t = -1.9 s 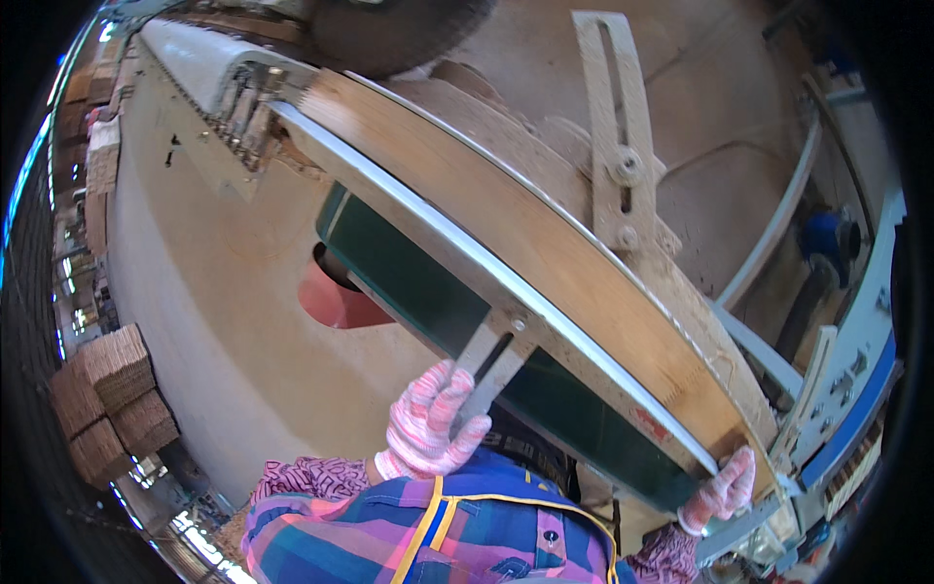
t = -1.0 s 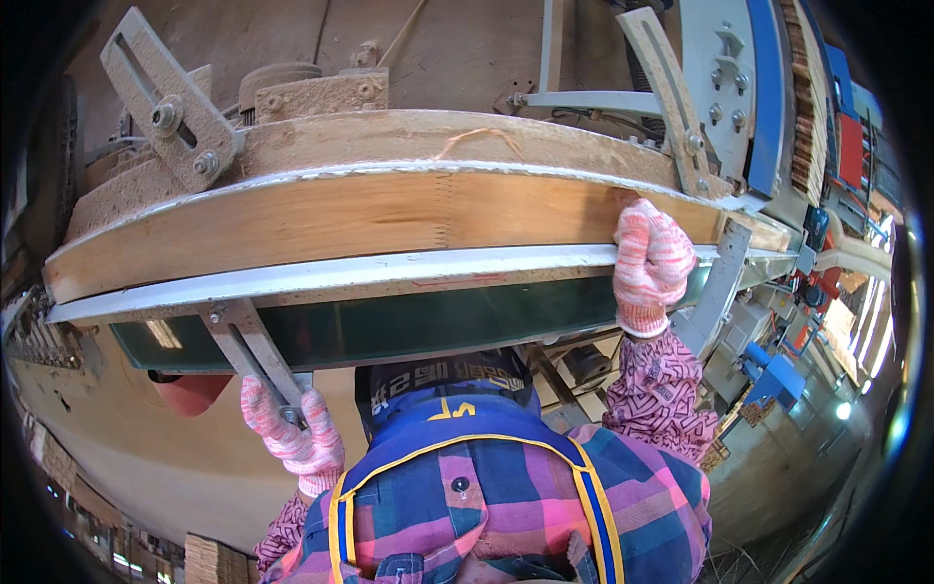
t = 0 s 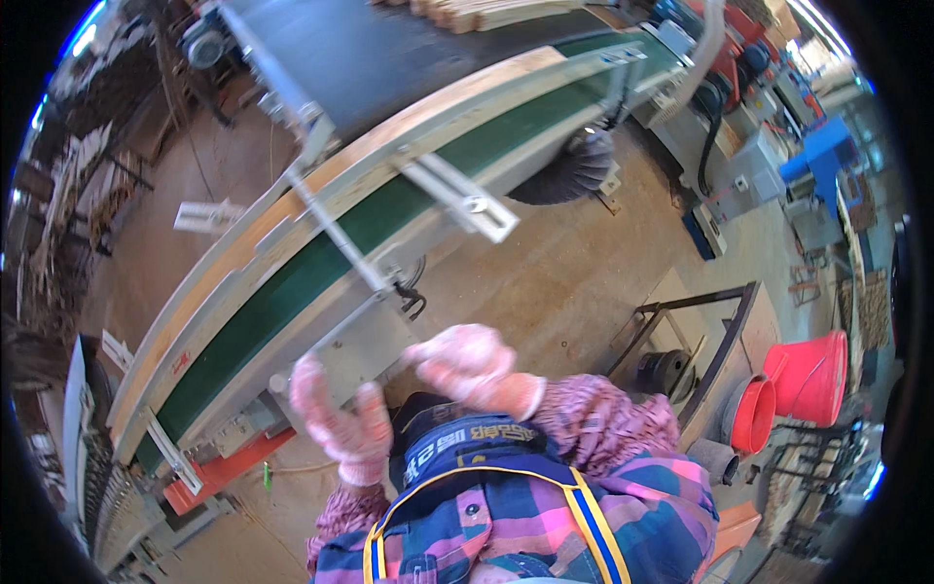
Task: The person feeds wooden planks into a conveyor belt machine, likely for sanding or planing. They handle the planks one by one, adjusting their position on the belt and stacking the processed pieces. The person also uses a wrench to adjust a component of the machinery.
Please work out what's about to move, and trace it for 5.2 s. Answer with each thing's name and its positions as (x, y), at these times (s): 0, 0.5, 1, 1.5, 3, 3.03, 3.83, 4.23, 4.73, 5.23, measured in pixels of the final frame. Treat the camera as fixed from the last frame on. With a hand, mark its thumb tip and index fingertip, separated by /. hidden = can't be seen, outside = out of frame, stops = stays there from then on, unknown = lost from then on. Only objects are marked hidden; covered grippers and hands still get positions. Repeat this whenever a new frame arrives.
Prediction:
short pale wooden plank: (423, 111) (423, 111) (423, 111) (464, 106) (434, 129) (432, 144) (425, 143) (435, 147) (439, 133) (424, 150)
left hand: (363, 385)/(314, 366) (669, 251)/(675, 226) (627, 98)/(616, 73) (588, 65)/(569, 62) (558, 62)/(535, 40) (555, 64)/(532, 42) (541, 65)/(520, 37) (555, 68)/(531, 38) (560, 61)/(540, 37) (553, 71)/(529, 33)
right hand: (431, 369)/(419, 357) (649, 269)/(637, 266) (666, 62)/(657, 60) (545, 57)/(528, 67) (516, 89)/(494, 84) (515, 97)/(489, 96) (509, 88)/(490, 80) (513, 92)/(496, 86) (524, 77)/(507, 72) (518, 86)/(497, 78)

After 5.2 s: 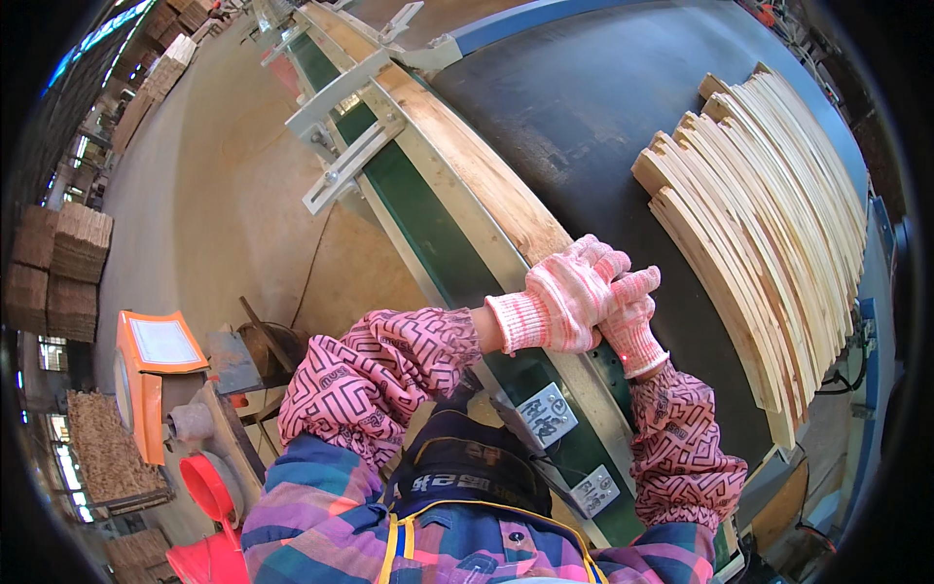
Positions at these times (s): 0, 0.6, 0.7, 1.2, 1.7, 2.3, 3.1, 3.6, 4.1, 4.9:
short pale wooden plank: (485, 172) (466, 156) (475, 164) (556, 172) (556, 172) (556, 172) (556, 172) (556, 172) hidden hidden
left hand: (597, 328)/(654, 274) (587, 323)/(615, 245) (537, 308)/(543, 225) (394, 422)/(393, 387) (321, 389)/(320, 362) (245, 237)/(248, 220) (261, 152)/(276, 141) (291, 292)/(313, 289) (353, 460)/(374, 465) outside
right hand: (572, 275)/(592, 249) (573, 282)/(590, 249) (571, 300)/(579, 255) (354, 316)/(337, 268) (267, 394)/(263, 382) (230, 232)/(233, 232) (234, 192)/(245, 191) (273, 291)/(291, 292) (370, 488)/(381, 486) outside

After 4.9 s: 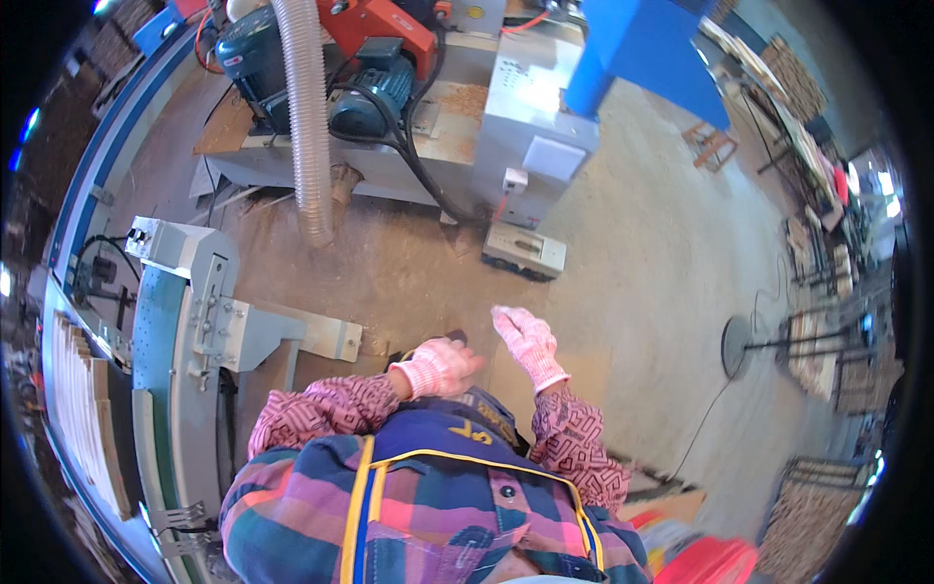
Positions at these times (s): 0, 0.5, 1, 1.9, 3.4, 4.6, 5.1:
blue toolbox with grey lid: (524, 251) (524, 251) (524, 251) (534, 226) (518, 242) stops
left hand: (465, 382)/(473, 365) (542, 265)/(534, 262) (598, 295)/(591, 297) (568, 278)/(557, 279) (564, 269)/(548, 270) (563, 285)/(549, 284) (576, 288)/(568, 292)
right hand: (497, 320)/(498, 312) (594, 278)/(588, 276) (567, 269)/(571, 268) (554, 228)/(550, 224) (527, 253)/(531, 250) (536, 252)/(538, 241) (530, 276)/(526, 272)

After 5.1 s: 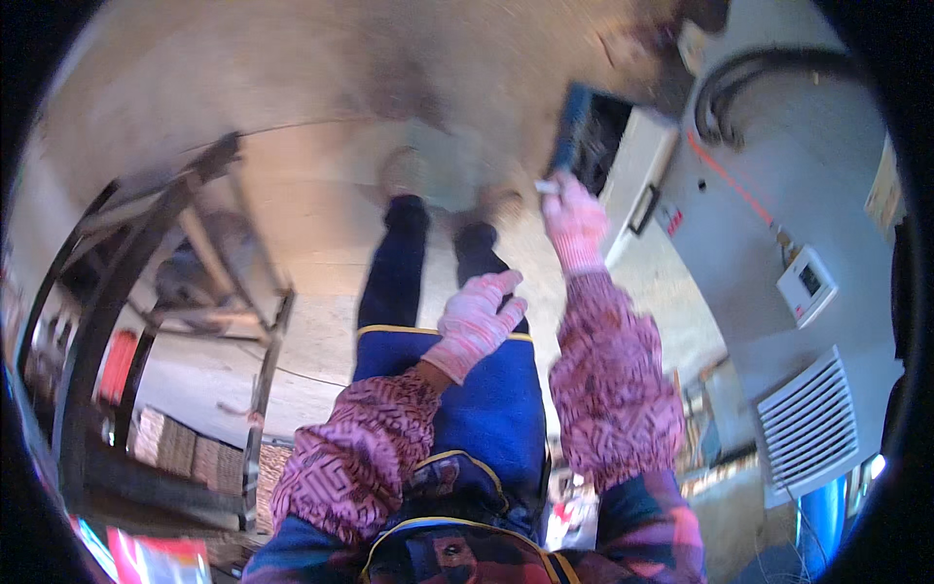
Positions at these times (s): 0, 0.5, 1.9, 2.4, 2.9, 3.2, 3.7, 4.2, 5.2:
metal hex key: (547, 187) (360, 526) hidden hidden hidden hidden hidden hidden hidden
left hand: (521, 305)/(513, 278) (345, 541)/(334, 432) unknown
right hand: (547, 187)/(555, 174) (291, 582)/(342, 534) unknown

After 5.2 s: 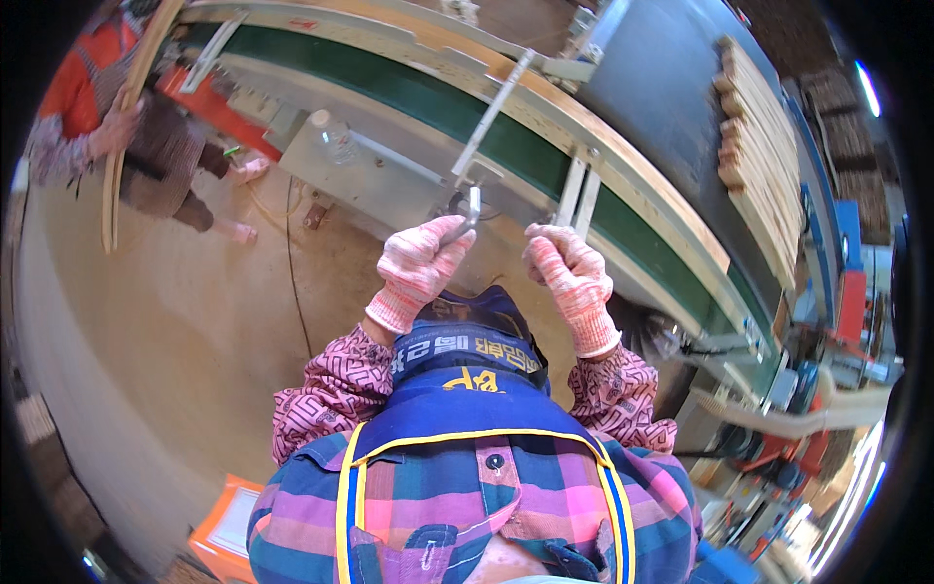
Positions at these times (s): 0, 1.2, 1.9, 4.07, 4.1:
metal hex key: (466, 223) hidden (632, 498) (598, 513) (599, 513)
left hand: (464, 232)/(461, 220) (555, 397)/(543, 388) (627, 486)/(625, 477) (597, 519)/(594, 521) (598, 518)/(595, 520)
right hand: (536, 244)/(530, 233) (568, 368)/(564, 364) (638, 504)/(633, 496) (616, 477)/(622, 474) (617, 476)/(622, 473)

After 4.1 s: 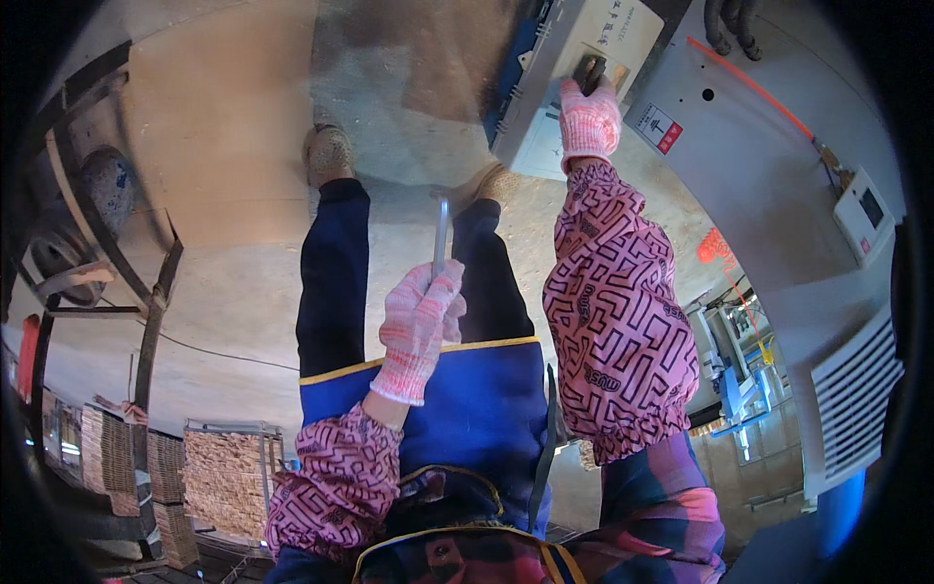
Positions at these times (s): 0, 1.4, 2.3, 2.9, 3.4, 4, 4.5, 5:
metal hex key: (441, 237) (564, 124) hidden hidden hidden hidden hidden hidden
blue toolbox with grey lid: (575, 76) (636, 107) (625, 114) (612, 132) (574, 90) (607, 89) hidden hidden
left hand: (455, 267)/(457, 271) (648, 199)/(625, 158) (615, 183)/(605, 145) (523, 146)/(502, 141) (480, 185)/(471, 181) (472, 129)/(462, 123) outside unknown
right hand: (568, 76)/(594, 78) (652, 173)/(635, 169) (629, 157)/(626, 154) (627, 149)/(630, 142) (595, 160)/(598, 160) (535, 121)/(527, 116) unknown

